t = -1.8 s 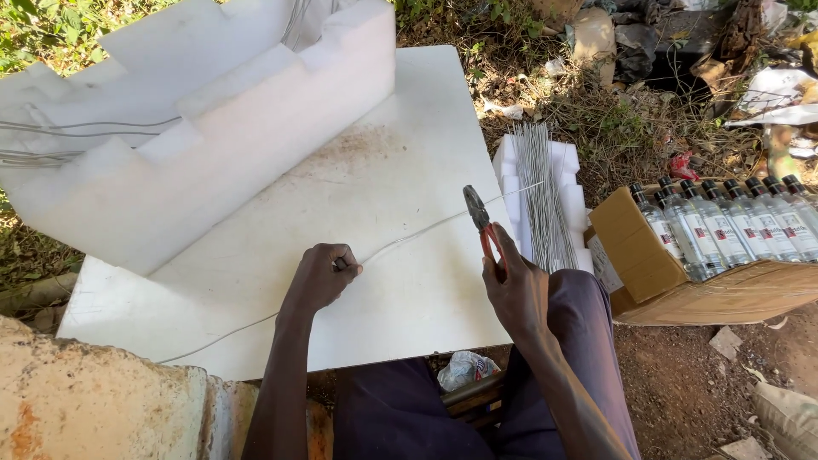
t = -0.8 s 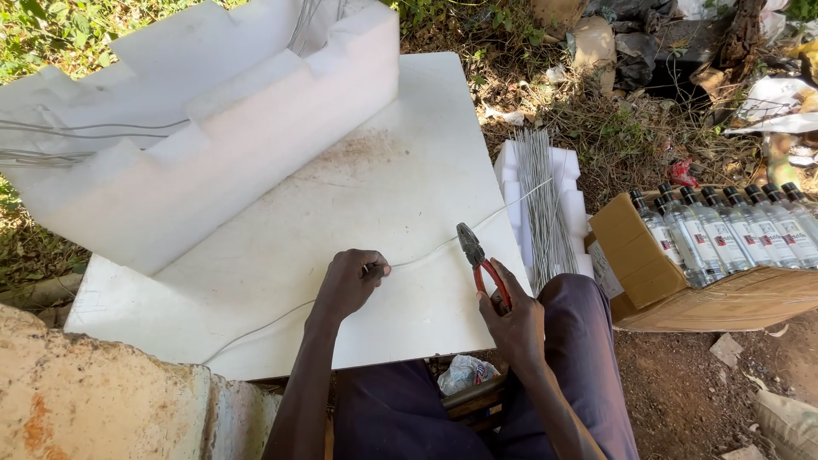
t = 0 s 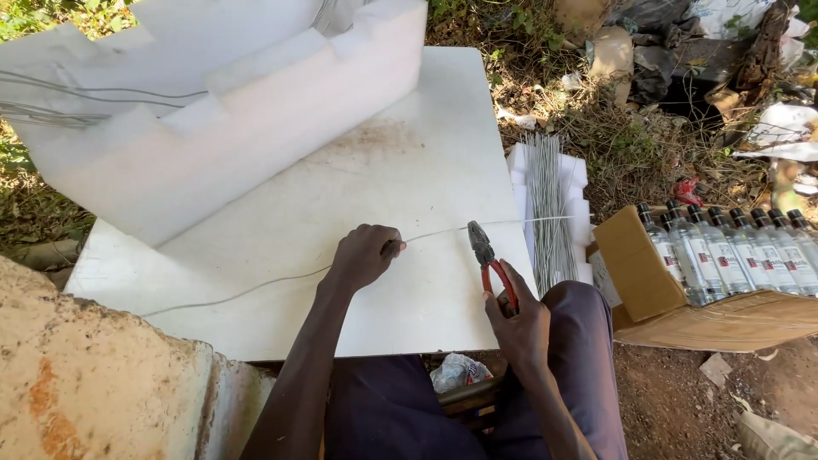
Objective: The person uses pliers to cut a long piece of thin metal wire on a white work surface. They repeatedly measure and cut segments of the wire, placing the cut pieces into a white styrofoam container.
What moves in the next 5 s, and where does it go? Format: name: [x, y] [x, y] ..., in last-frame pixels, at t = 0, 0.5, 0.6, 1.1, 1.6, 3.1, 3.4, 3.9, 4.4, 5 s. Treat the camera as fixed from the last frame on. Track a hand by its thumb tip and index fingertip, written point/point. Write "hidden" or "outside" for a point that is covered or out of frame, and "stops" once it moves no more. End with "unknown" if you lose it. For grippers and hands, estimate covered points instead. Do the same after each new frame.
red-handled pliers: [488, 261] [476, 261] [477, 261] [480, 264] [484, 262] [482, 248] [482, 253] [485, 257] [472, 266] [477, 278]
long thin metal wire: [390, 244] [381, 259] [380, 262] [384, 256] [369, 257] [355, 252] [365, 249] [370, 251] [366, 250] [373, 249]
left hand: [394, 249]/[393, 260] [370, 251]/[368, 248] [334, 268]/[343, 276] [277, 280]/[289, 273] [305, 264]/[319, 259] [285, 247]/[300, 250] stops
right hand: [490, 295]/[502, 262] [479, 294]/[487, 261] [480, 295]/[488, 262] [482, 297]/[490, 263] [484, 297]/[492, 263] [488, 283]/[499, 250] [488, 286]/[498, 253] [490, 290]/[499, 258] [484, 298]/[479, 264] [483, 312]/[488, 280]

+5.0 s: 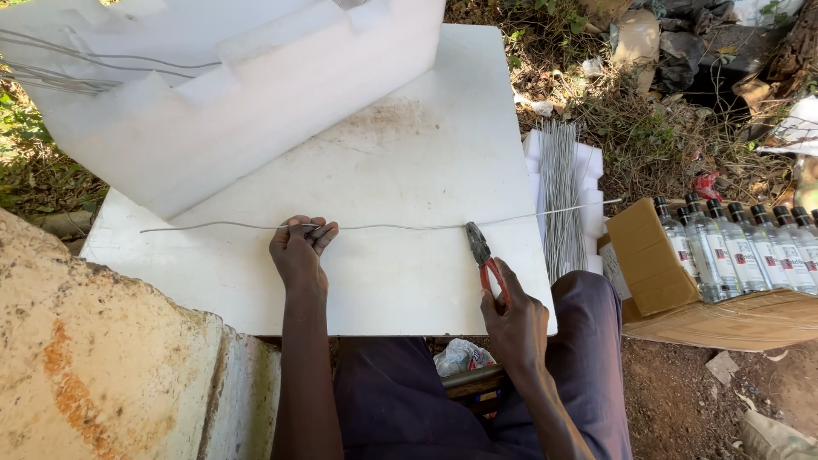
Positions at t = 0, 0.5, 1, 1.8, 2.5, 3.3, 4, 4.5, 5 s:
red-handled pliers: [484, 259] [485, 260] [488, 260] [481, 236] [452, 239] [463, 261] [524, 222] [516, 220] [515, 220]
long thin metal wire: [380, 226] [374, 228] [368, 225] [367, 224] [370, 228] [368, 227] [356, 220] stops
right hand: [489, 293]/[495, 261] [488, 295]/[499, 260] [486, 296]/[500, 261] [485, 273]/[490, 240] [459, 273]/[456, 239] [464, 297]/[473, 263] [519, 258]/[536, 226] [514, 254]/[524, 220] [512, 253]/[523, 219]

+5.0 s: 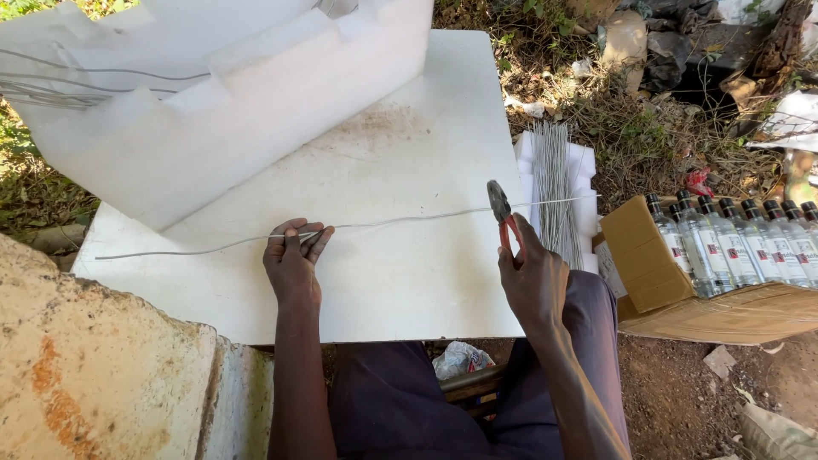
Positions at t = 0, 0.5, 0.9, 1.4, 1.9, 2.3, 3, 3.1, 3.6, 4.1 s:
red-handled pliers: [505, 220] [477, 251] [481, 251] [483, 251] [479, 248] [478, 253] [459, 227] [453, 241] [473, 259] [481, 258]
long thin metal wire: [348, 226] [347, 224] [341, 224] [341, 224] [381, 229] [385, 237] [395, 233] [392, 233] [397, 236] [420, 250]
left hand: [289, 231]/[303, 222] [291, 231]/[303, 222] [290, 234]/[303, 222] [294, 230]/[307, 222] [329, 243]/[343, 266] [330, 259]/[329, 253] [327, 256]/[328, 256] [327, 255]/[328, 255] [331, 254]/[332, 253] [351, 265]/[355, 268]
right hand: [503, 253]/[513, 219] [481, 285]/[488, 248] [483, 283]/[490, 249] [483, 280]/[490, 247] [484, 282]/[491, 249] [483, 283]/[492, 250] [463, 263]/[466, 226] [461, 272]/[461, 235] [473, 287]/[485, 260] [481, 291]/[494, 259]

